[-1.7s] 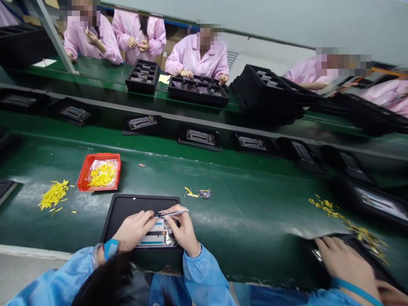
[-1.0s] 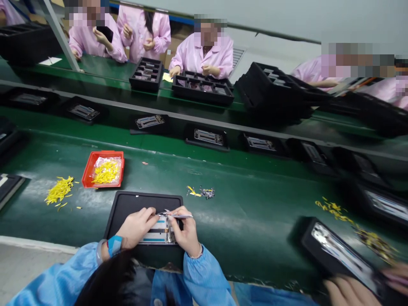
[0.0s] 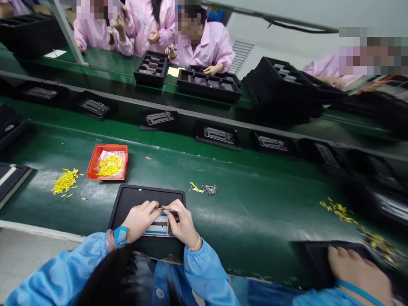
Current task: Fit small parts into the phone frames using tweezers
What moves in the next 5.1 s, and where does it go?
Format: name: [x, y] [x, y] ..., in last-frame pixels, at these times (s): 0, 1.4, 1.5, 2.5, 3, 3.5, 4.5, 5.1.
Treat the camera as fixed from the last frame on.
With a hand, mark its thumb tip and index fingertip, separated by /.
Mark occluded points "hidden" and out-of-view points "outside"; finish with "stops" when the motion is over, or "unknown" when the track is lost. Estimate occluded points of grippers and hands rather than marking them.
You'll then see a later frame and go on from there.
silver tweezers: [171, 210] [210, 220] [207, 220] [180, 214] [183, 214] [181, 214] stops
left hand: [155, 211]/[159, 212] [150, 211]/[161, 210] [149, 212]/[161, 210] [148, 217]/[158, 217] [151, 215]/[158, 216] [150, 215]/[158, 216] [147, 214]/[159, 215] [147, 216]/[160, 216]
right hand: [168, 211]/[165, 213] [199, 221]/[205, 217] [196, 223]/[201, 216] [173, 217]/[176, 214] [174, 216]/[177, 213] [174, 216]/[176, 213] [170, 214]/[171, 213] [170, 213]/[174, 212]

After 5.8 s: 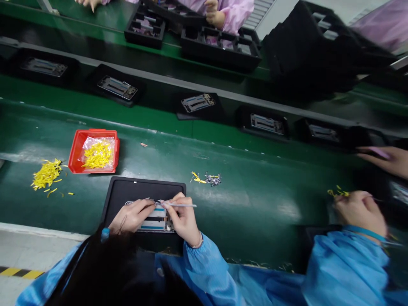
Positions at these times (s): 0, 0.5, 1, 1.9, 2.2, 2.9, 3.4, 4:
silver tweezers: [178, 204] [176, 204] [175, 204] [171, 206] [172, 205] [177, 205] [190, 204] [191, 203]
left hand: [141, 208]/[158, 207] [142, 206]/[155, 207] [141, 206]/[155, 206] [140, 205]/[155, 204] [147, 208]/[156, 202] [147, 209]/[156, 202] [149, 210]/[158, 204] [147, 206]/[159, 201]
right hand: [167, 205]/[171, 206] [166, 204]/[168, 206] [165, 203]/[168, 205] [163, 206]/[163, 209] [163, 206]/[163, 206] [168, 205]/[171, 205] [179, 205]/[186, 203] [179, 203]/[187, 202]

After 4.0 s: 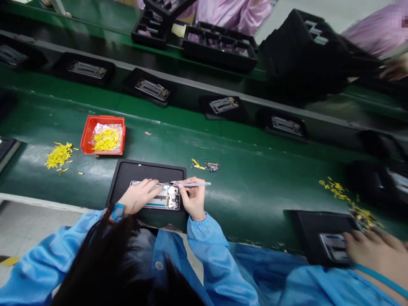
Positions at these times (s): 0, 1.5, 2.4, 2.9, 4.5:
silver tweezers: [192, 184] [188, 190] [199, 177] [179, 184] [213, 185]
right hand: [181, 184]/[188, 184] [176, 188]/[180, 190] [186, 180]/[190, 176] [170, 187]/[174, 184] [211, 185]/[205, 184]

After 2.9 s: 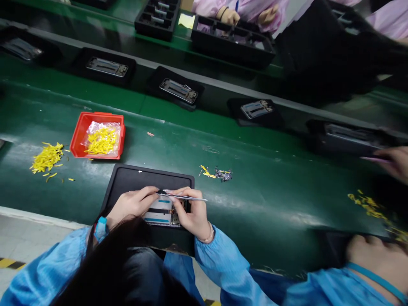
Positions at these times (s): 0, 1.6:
silver tweezers: [184, 197] [225, 200]
right hand: [173, 199]/[178, 197] [223, 199]/[215, 198]

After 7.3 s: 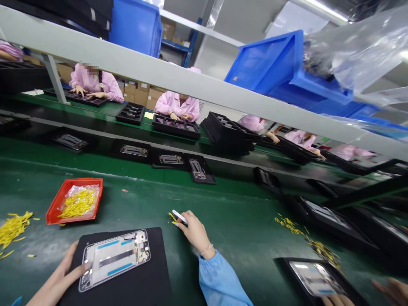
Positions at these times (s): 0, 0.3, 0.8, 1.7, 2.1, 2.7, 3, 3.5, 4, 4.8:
silver tweezers: [180, 218] [185, 215] [154, 218] [147, 204] [156, 200] [141, 207] [136, 211] [141, 205] [132, 207] [124, 206]
flat black tray: [115, 274] [128, 268] stops
phone frame with blue strips: [115, 258] [129, 248] stops
small part with yellow strip: hidden hidden [143, 224] [136, 210] [136, 208] [129, 207] hidden hidden hidden hidden
small part with yellow strip: hidden hidden hidden hidden hidden hidden hidden [90, 194] [122, 208] hidden
left hand: [87, 256]/[87, 237] [100, 247]/[98, 224] [144, 221]/[138, 223] [133, 208]/[130, 211] [132, 206]/[130, 210] [127, 210]/[131, 211] [123, 212]/[128, 215] [85, 196]/[88, 198] [116, 210]/[120, 210] [112, 210]/[118, 209]
right hand: [178, 224]/[177, 224] [179, 218]/[181, 222] [144, 222]/[147, 225] [141, 205]/[143, 210] [146, 202]/[145, 202] [137, 208]/[132, 211] [138, 212]/[130, 214] [136, 206]/[133, 210] [128, 208]/[123, 207] [124, 206]/[121, 205]

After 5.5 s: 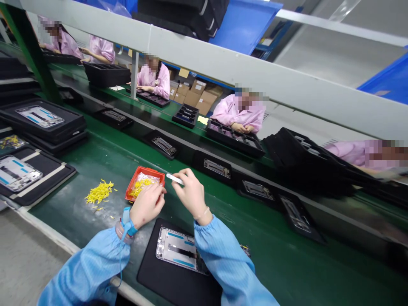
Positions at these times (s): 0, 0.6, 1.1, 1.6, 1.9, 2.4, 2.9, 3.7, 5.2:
silver tweezers: [175, 179] [194, 176] [219, 239] [223, 247] [225, 262] [223, 267] [224, 272] [222, 272] [219, 254]
left hand: [161, 196]/[166, 198] [173, 223]/[177, 227] [180, 275]/[185, 273] [184, 260]/[192, 263] [186, 256]/[192, 263] [185, 256]/[193, 263] [186, 259]/[191, 267] [190, 271]/[190, 269] [188, 275]/[190, 268]
right hand: [173, 182]/[169, 181] [186, 178]/[182, 189] [224, 231]/[208, 239] [216, 246]/[214, 244] [207, 259]/[211, 258] [204, 261]/[209, 265] [204, 265]/[210, 272] [203, 265]/[209, 272] [204, 251]/[208, 252]

